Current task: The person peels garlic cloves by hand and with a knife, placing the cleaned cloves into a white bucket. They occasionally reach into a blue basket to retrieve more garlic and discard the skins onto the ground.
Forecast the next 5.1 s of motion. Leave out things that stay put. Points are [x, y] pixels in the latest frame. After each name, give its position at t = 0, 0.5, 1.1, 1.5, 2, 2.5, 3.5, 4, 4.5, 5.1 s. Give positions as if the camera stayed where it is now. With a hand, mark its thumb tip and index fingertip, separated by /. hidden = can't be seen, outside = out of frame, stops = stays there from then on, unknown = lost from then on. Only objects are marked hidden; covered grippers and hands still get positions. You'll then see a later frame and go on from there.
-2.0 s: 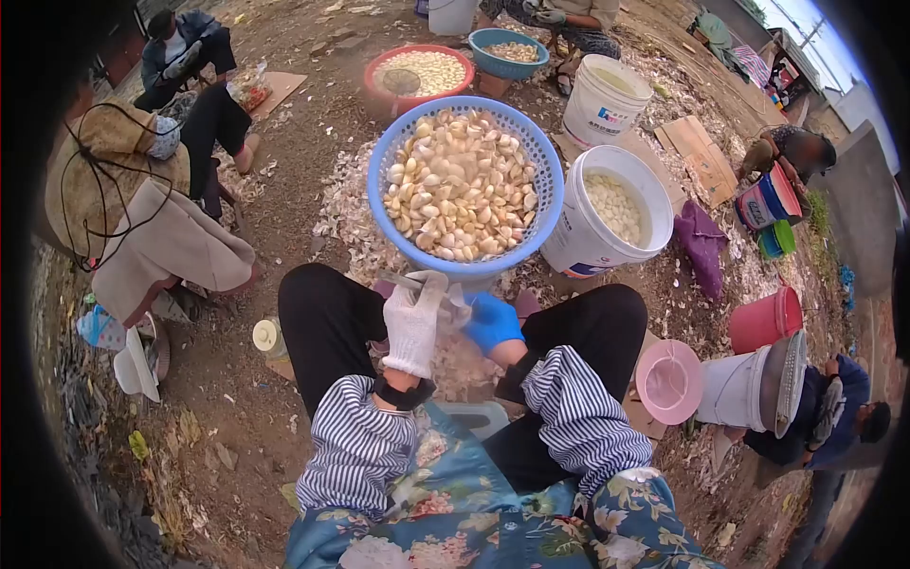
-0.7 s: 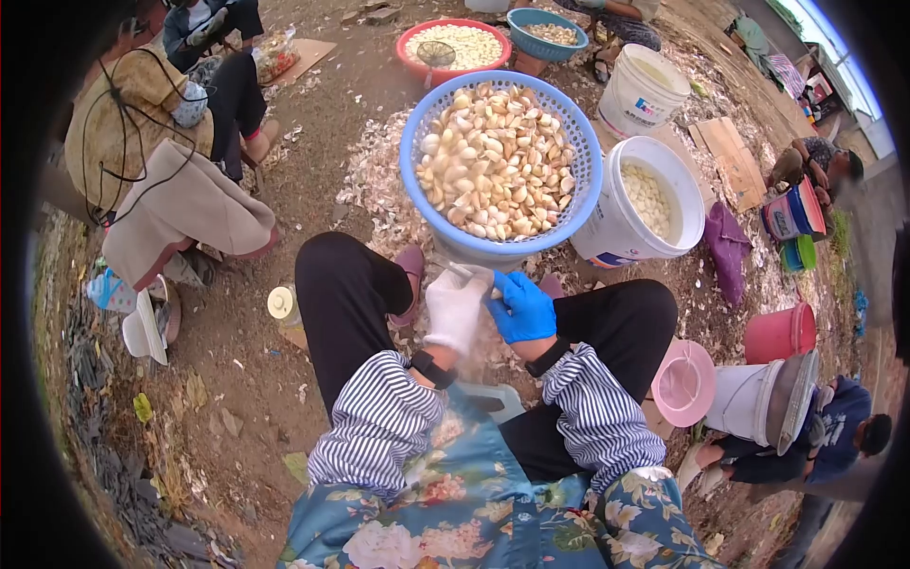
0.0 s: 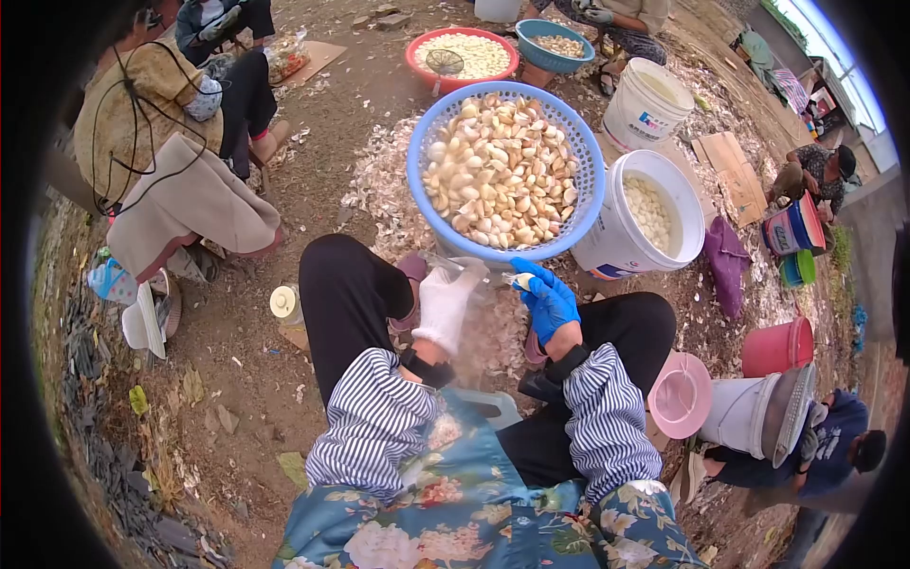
small metal knife: [472, 270] [468, 272] [462, 278] [453, 273] [457, 271] [469, 274] [463, 273] [484, 282] [482, 284] [475, 275]
garlic clove: [522, 282] [505, 285] [495, 289] [505, 289] [497, 288] [502, 293] [530, 274] hidden hidden hidden
left hand: [476, 267]/[477, 263] [483, 270]/[485, 267] [466, 270]/[470, 271] [463, 267]/[466, 265] [470, 267]/[472, 266] [482, 270]/[485, 269] [482, 272]/[489, 275] [505, 291]/[502, 296] [504, 289]/[498, 292] [484, 272]/[484, 265]
right hand: [529, 283]/[525, 262] [509, 290]/[507, 271] [501, 294]/[493, 271] [510, 290]/[499, 273] [497, 303]/[495, 275] [493, 301]/[501, 289] [533, 272]/[526, 263] [647, 194]/[683, 169] [547, 207]/[549, 200] [532, 272]/[522, 258]

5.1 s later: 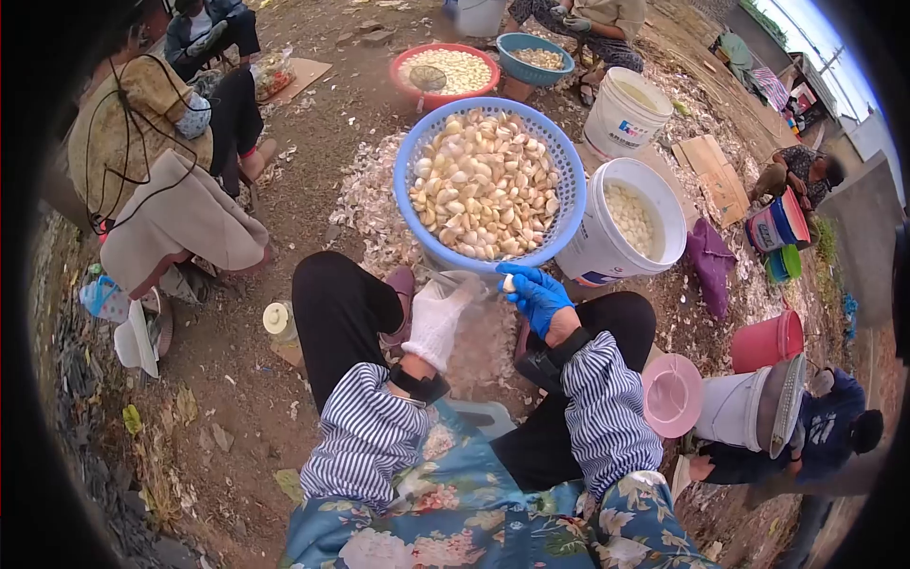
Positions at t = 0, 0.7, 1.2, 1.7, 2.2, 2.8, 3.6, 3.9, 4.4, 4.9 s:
garlic clove: [509, 283] [500, 300] [480, 315] [500, 285] [494, 294] [492, 296] [488, 300] [491, 304] [486, 305] [481, 297]
left hand: [472, 283]/[471, 276] [489, 306]/[490, 292] [457, 285]/[457, 284] [478, 289]/[477, 276] [472, 287]/[472, 278] [458, 281]/[457, 273] [462, 288]/[466, 283] stops
right hand: [518, 280]/[508, 268] [501, 285]/[497, 288] [483, 307]/[475, 298] [507, 285]/[500, 273] [498, 292]/[490, 284] [495, 295]/[487, 281] [490, 299]/[483, 292] [503, 301]/[487, 293] [492, 305]/[483, 291] [488, 294]/[477, 286]

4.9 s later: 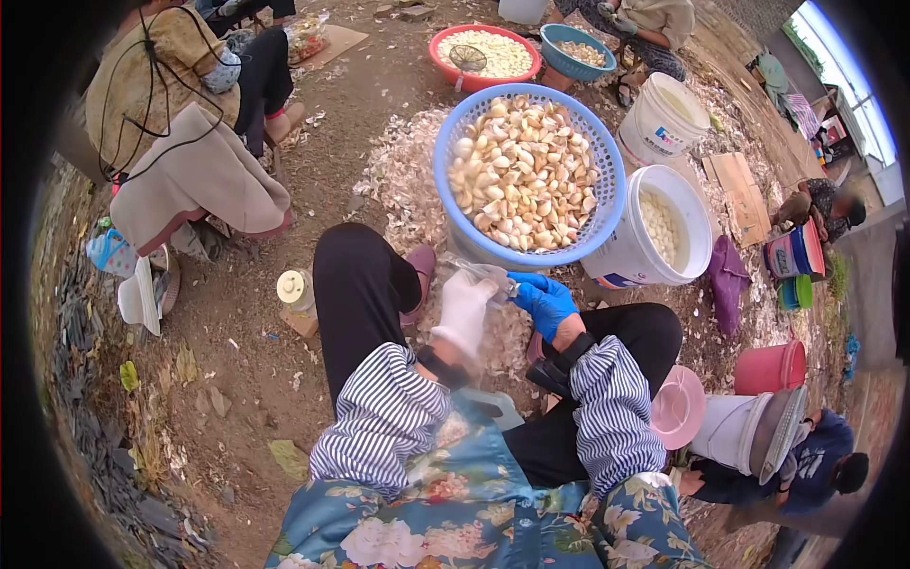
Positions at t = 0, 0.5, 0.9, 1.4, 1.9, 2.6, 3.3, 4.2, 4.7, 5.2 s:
small metal knife: [479, 275] [504, 281] [494, 266] [489, 265] [488, 267] [483, 271] [466, 266] [463, 266] [471, 266] [491, 266]
garlic clove: [513, 289] [544, 281] [534, 281] [529, 279] [527, 282] [517, 286] [511, 291] [688, 209] hidden hidden
left hand: [497, 275]/[500, 271] [521, 289]/[522, 289] [509, 279]/[507, 266] [502, 271]/[503, 261] [501, 274]/[503, 262] [497, 273]/[498, 269] [471, 262]/[470, 256] [483, 269]/[484, 265] [491, 267]/[491, 265] [506, 272]/[504, 256]
right hand: [521, 287]/[510, 276] [551, 269]/[534, 272] [545, 274]/[535, 267] [542, 282]/[534, 266] [525, 286]/[530, 253] [519, 296]/[522, 259] [520, 295]/[513, 276] [682, 215]/[693, 204] [577, 195]/[572, 174] [539, 266]/[528, 259]

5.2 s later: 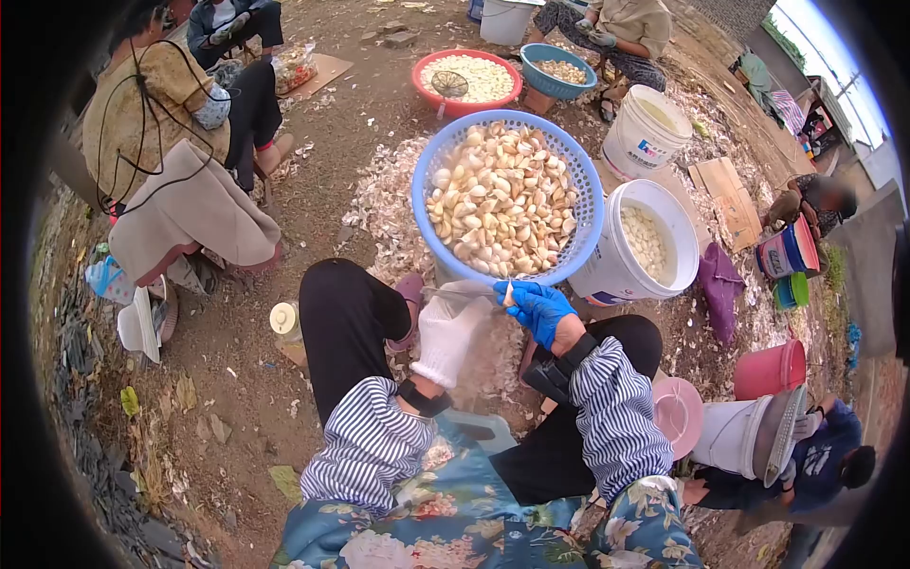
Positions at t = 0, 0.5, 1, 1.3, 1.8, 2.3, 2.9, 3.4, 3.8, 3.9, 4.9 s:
small metal knife: [466, 296] [485, 305] [440, 292] [456, 294] [461, 298] [450, 297] [464, 298] [448, 294] [464, 297] [467, 299] [474, 307]
garlic clove: [509, 294] [505, 305] [485, 343] [502, 306] [503, 304] [493, 319] [497, 311] [500, 309] [497, 310] [495, 311] [501, 307]
left hand: [481, 301]/[479, 286] [496, 319]/[499, 305] [460, 293]/[458, 290] [473, 294]/[472, 286] [476, 301]/[479, 292] [453, 291]/[455, 285] [475, 298]/[476, 292] [464, 294]/[461, 287] [478, 299]/[477, 292] [472, 299]/[473, 292] [467, 297]/[478, 296]
right hand: [515, 293]/[505, 286] [510, 300]/[504, 299] [490, 330]/[479, 329] [510, 305]/[500, 297] [509, 305]/[498, 297] [498, 316]/[487, 305] [500, 309]/[495, 299] [503, 306]/[495, 297] [500, 306]/[495, 293] [497, 310]/[493, 296] [511, 295]/[495, 291]

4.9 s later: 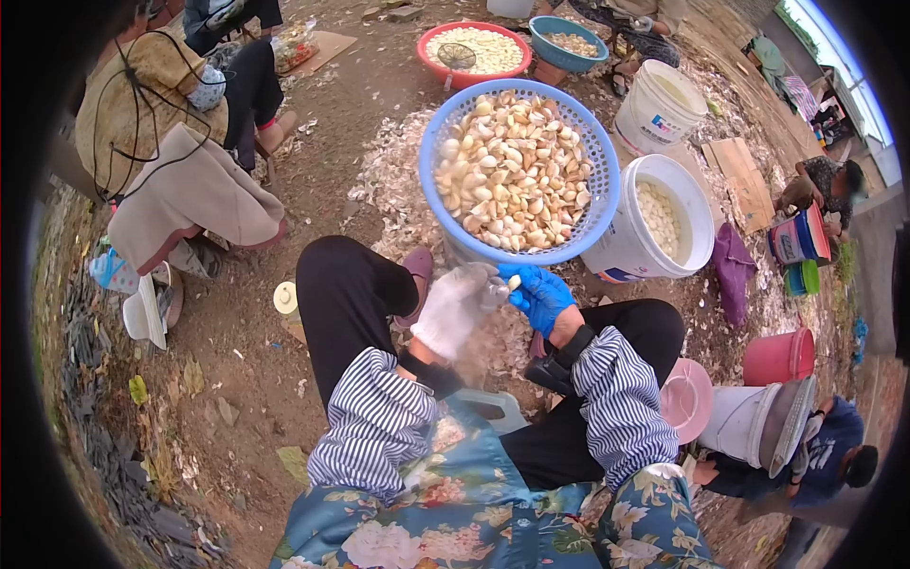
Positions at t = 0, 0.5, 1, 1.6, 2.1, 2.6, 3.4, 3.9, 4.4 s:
small metal knife: [485, 283] [482, 277] [499, 294] [490, 283] [487, 283] [479, 275] [483, 276] [456, 272] [474, 270]
garlic clove: [513, 283] [531, 278] [553, 262] hidden hidden hidden hidden hidden hidden
garlic clove: hidden hidden hidden hidden [569, 202] [511, 281] [508, 290] [494, 308] [514, 274]
left hand: [477, 273]/[489, 272] [501, 279]/[500, 283] [513, 313]/[509, 302] [511, 295]/[507, 288] [505, 294]/[500, 291] [495, 281]/[495, 267] [496, 284]/[499, 274] [463, 267]/[464, 264] [488, 271]/[492, 263]
right hand: [524, 271]/[507, 267] [539, 262]/[523, 266] [558, 247]/[550, 244] [597, 186]/[592, 179] [570, 206]/[572, 196] [516, 278]/[508, 276] [512, 279]/[510, 280] [499, 304]/[493, 303] [519, 274]/[511, 270]

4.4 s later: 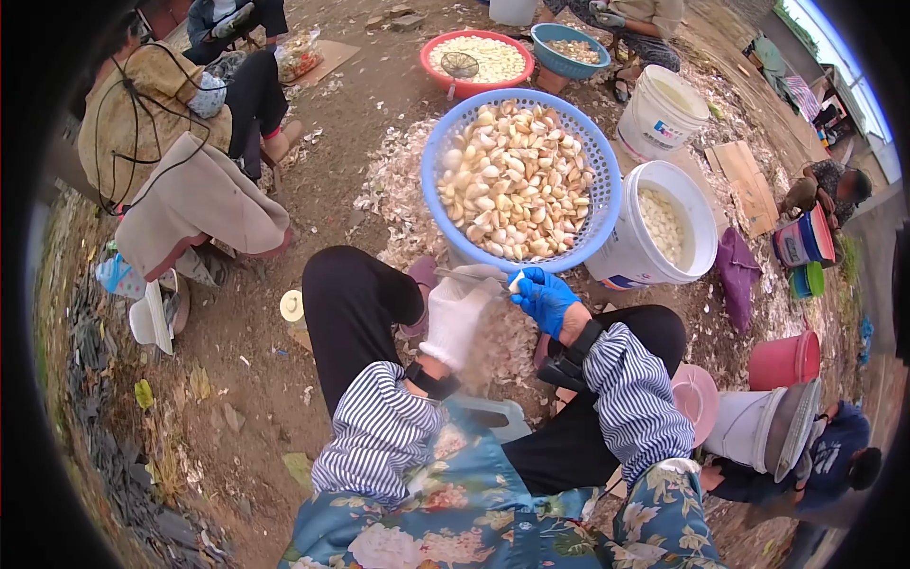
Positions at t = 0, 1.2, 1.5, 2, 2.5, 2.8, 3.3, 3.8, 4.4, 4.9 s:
small metal knife: [476, 280] [478, 280] [478, 282] [467, 287] [458, 285] [473, 287] [475, 287] [480, 291] [485, 293] [472, 286]
garlic clove: [516, 283] [508, 294] [506, 296] [506, 307] [497, 294] [502, 292] [534, 281] hidden hidden hidden
garlic clove: hidden hidden hidden hidden hidden hidden hidden hidden [558, 196] [537, 261]
left hand: [490, 281]/[494, 273] [488, 283]/[491, 274] [489, 283]/[491, 275] [479, 285]/[485, 283] [471, 280]/[474, 278] [473, 280]/[484, 280] [484, 281]/[496, 286] [495, 287]/[498, 295] [500, 293]/[502, 300] [487, 286]/[489, 289]
right hand: [521, 283]/[514, 279] [513, 298]/[506, 293] [512, 297]/[505, 291] [512, 306]/[503, 301] [508, 293]/[500, 283] [508, 289]/[495, 286] [541, 264]/[521, 279] [655, 190]/[679, 169] [557, 206]/[559, 190] [526, 266]/[518, 261]

